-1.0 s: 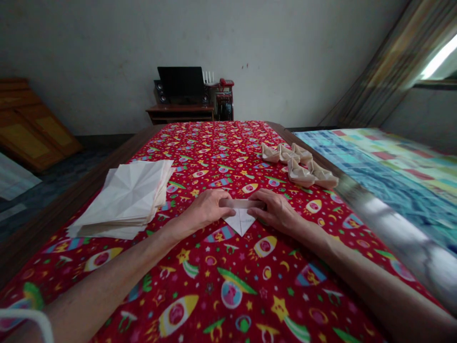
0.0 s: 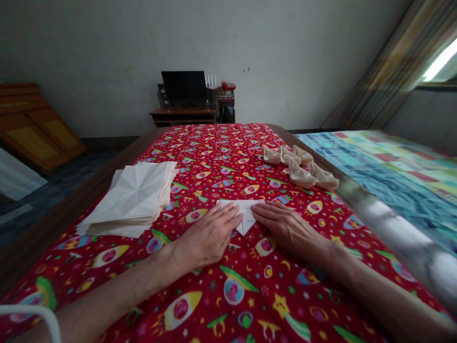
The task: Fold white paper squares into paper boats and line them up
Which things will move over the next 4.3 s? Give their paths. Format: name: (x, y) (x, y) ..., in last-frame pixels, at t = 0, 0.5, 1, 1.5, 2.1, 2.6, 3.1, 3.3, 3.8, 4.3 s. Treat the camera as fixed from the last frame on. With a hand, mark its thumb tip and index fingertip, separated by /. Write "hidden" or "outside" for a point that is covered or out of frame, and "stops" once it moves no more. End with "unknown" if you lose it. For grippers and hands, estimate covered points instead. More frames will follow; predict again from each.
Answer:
left hand: (230, 232)/(243, 217) (230, 238)/(239, 219) (228, 212)/(225, 200) (230, 215)/(224, 213) (229, 210)/(230, 214) (227, 219)/(225, 223) (225, 210)/(219, 218) (224, 211)/(217, 217) (236, 222)/(250, 217) (248, 238)/(255, 217)
right hand: (265, 228)/(247, 216) (270, 232)/(252, 217) (256, 211)/(259, 205) (257, 212)/(255, 192) (258, 216)/(260, 219) (265, 222)/(262, 226) (262, 210)/(266, 218) stops

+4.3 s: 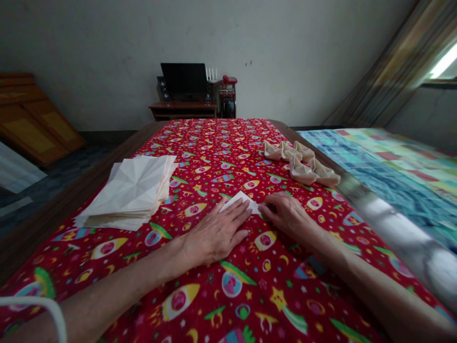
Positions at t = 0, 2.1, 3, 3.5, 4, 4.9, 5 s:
folded white paper: (242, 202) (231, 195) (243, 209) (241, 213) stops
left hand: (247, 233)/(254, 212) (238, 199)/(242, 188) (237, 200)/(237, 200) (227, 207)/(243, 206) (230, 215)/(241, 200) (233, 220)/(245, 221) (233, 220)/(244, 221)
right hand: (261, 207)/(266, 213) (246, 207)/(245, 211) (254, 205)/(247, 209) (255, 209)/(249, 211) (253, 214)/(247, 212) (257, 223)/(245, 216) (257, 219)/(248, 217)

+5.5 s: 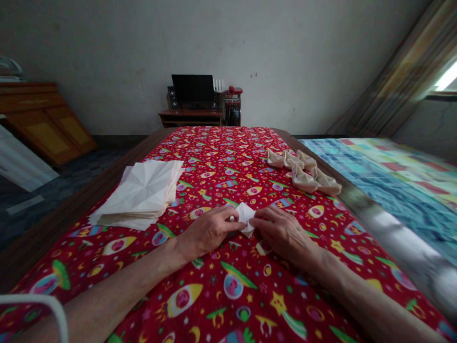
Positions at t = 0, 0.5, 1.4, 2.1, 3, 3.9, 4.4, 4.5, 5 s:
left hand: (236, 228)/(248, 229) (236, 226)/(247, 228) (232, 228)/(245, 230) (238, 223)/(241, 222) (242, 231)/(245, 227) (236, 215)/(228, 218) (235, 215)/(230, 211) (235, 214)/(232, 209) (249, 248)/(255, 227)
right hand: (260, 229)/(250, 226) (252, 225)/(246, 224) (253, 227)/(245, 224) (246, 228)/(244, 224) (252, 233)/(244, 232) (247, 207)/(252, 214) (247, 206)/(251, 210) stops

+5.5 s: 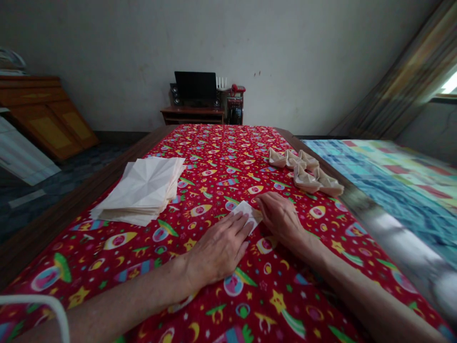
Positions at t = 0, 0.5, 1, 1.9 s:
left hand: (247, 244)/(255, 225) (248, 244)/(255, 225) (226, 204)/(221, 210) (241, 204)/(240, 187)
right hand: (260, 204)/(257, 208) (261, 240)/(249, 218) (257, 221)/(255, 228) (256, 195)/(255, 205)

